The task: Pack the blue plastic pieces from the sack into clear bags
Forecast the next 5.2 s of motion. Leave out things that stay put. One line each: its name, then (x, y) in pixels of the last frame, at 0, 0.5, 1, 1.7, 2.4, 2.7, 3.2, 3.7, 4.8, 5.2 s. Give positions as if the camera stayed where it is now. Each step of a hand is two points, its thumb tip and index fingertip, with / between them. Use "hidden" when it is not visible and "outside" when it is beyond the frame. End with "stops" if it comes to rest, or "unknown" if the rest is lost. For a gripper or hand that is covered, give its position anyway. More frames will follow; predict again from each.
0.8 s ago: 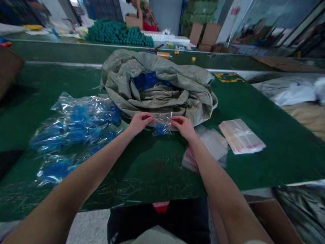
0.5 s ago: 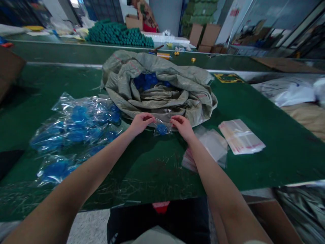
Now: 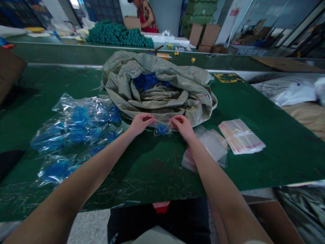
clear bag containing a blue piece: (162, 129) (162, 128) (162, 128) (162, 129) (162, 128) (157, 129) (122, 137) stops
left hand: (156, 120)/(155, 120) (154, 123)/(154, 122) (153, 124)/(154, 124) (160, 132)/(155, 122) (159, 133)/(157, 124) (155, 135)/(152, 127) (125, 148)/(127, 136) (143, 144)/(146, 148) (154, 84)/(146, 84) (175, 135)/(174, 128)
right hand: (172, 119)/(173, 119) (173, 124)/(171, 123) (173, 124)/(170, 126) (173, 124)/(169, 126) (168, 131)/(169, 123) (170, 124)/(171, 117) (219, 95)/(219, 95) (208, 140)/(213, 143) (216, 139)/(215, 143) (219, 137)/(217, 140)

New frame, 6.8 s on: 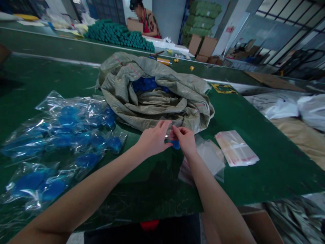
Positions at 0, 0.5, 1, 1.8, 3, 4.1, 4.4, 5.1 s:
small clear self-seal bag: (167, 134) (156, 144) (169, 136) (169, 136) (173, 96) (167, 101) (167, 106) (171, 101)
left hand: (173, 143)/(170, 124) (163, 133)/(163, 135) (175, 131)/(168, 135) (166, 127)/(163, 134) (164, 103)/(159, 104) (162, 104)/(161, 106) (162, 106)/(161, 108) (165, 105)/(163, 109)
right hand: (172, 126)/(172, 132) (168, 136)/(168, 129) (174, 130)/(171, 129) (171, 133)/(171, 135) (176, 102)/(178, 107) (173, 110)/(174, 113) (171, 108)/(173, 109) (177, 104)/(178, 103)

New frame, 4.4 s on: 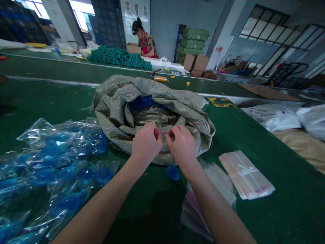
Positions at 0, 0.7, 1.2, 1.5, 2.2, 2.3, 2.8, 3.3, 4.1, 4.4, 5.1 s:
blue oval plastic piece: (173, 173) (173, 173) (173, 173) (173, 173) (173, 173) (173, 173) (179, 167) (177, 159) (180, 166) (182, 170) (188, 168)
small clear self-seal bag: (164, 132) (167, 128) (167, 139) (166, 130) (167, 146) (167, 144) (168, 144) (175, 144) (175, 145) (177, 145) (177, 148)
left hand: (157, 132)/(157, 135) (161, 134)/(158, 138) (162, 137)/(158, 141) (161, 136)/(157, 139) (165, 143)/(167, 142) (162, 141)/(163, 141) (162, 140)/(163, 139) (167, 145)/(167, 145) (171, 146)/(169, 146) stops
right hand: (168, 134)/(170, 134) (174, 130)/(176, 129) (171, 135)/(173, 139) (175, 135)/(175, 140) (170, 142)/(170, 143) (174, 145)/(174, 141) (179, 172)/(180, 166) (177, 166)/(181, 149) (185, 172)/(188, 169) (188, 175)/(190, 175) (182, 173)/(192, 161)

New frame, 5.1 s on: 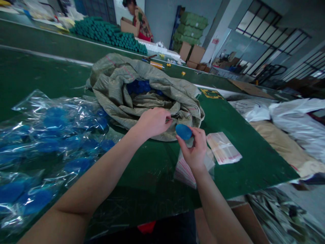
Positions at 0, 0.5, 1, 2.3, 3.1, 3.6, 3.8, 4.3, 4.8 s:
blue oval plastic piece: (184, 131) (183, 127) (186, 128) (188, 126) (186, 127) (193, 125) (191, 125) (186, 126) (179, 129)
small clear self-seal bag: (175, 121) (175, 122) (176, 127) (176, 130) (172, 138) (180, 131) (180, 130) (179, 128) (177, 130)
left hand: (171, 120)/(168, 122) (171, 121)/(168, 123) (173, 126)/(172, 125) (176, 120)/(182, 118) (178, 122)/(179, 125) (175, 125)/(182, 126) (177, 124)/(181, 125) (178, 120)/(179, 121) (176, 120)/(174, 122)
right hand: (179, 137)/(186, 127) (181, 133)/(189, 122) (186, 131)/(190, 126) (188, 129)/(193, 123) (187, 130)/(191, 124) (196, 129)/(197, 124) (193, 128)/(195, 123) (183, 132)/(192, 122) (179, 135)/(179, 125)

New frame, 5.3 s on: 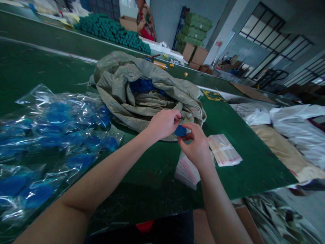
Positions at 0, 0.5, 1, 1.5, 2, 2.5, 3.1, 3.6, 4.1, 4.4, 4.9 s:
blue oval plastic piece: (180, 131) (177, 131) (174, 132) (175, 131) (169, 131) (171, 131) (182, 136) (166, 145) (169, 143) (170, 141) (165, 142)
small clear self-seal bag: (179, 131) (177, 131) (174, 131) (174, 130) (174, 129) (174, 129) (181, 133) (168, 142) (170, 142) (171, 141) (167, 138)
left hand: (178, 121)/(180, 121) (178, 120)/(178, 121) (174, 118)/(174, 120) (174, 118)/(174, 120) (178, 118)/(178, 120) (178, 119)/(178, 120) (177, 129)/(173, 129) (168, 126)/(163, 130) (167, 134)/(166, 134) (170, 132)/(168, 133) (164, 133)/(161, 133)
right hand: (182, 137)/(181, 127) (179, 138)/(176, 127) (182, 137)/(180, 133) (185, 136)/(182, 133) (183, 131)/(188, 126) (179, 130)/(181, 131) (189, 125)/(190, 129) (177, 133)/(175, 136) (178, 133)/(176, 136) (181, 133)/(180, 136) (174, 131)/(174, 130)

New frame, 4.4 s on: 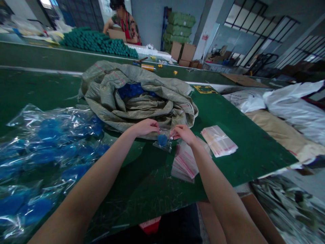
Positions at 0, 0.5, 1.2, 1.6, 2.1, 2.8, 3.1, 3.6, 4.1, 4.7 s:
left hand: (161, 131)/(159, 132) (155, 132)/(153, 133) (153, 127)/(150, 127) (168, 126)/(168, 127) (167, 126)/(165, 126) (164, 124)/(165, 123) (165, 124)/(165, 124) (166, 124)/(167, 126) (157, 118)/(159, 119) (134, 122)/(132, 128)
right hand: (173, 130)/(171, 133) (166, 129)/(166, 128) (165, 125)/(165, 126) (167, 127)/(164, 126) (168, 128)/(162, 127) (168, 128)/(164, 127) (167, 127)/(163, 126) (168, 128)/(163, 127) (168, 127)/(164, 127) (168, 126)/(166, 125)

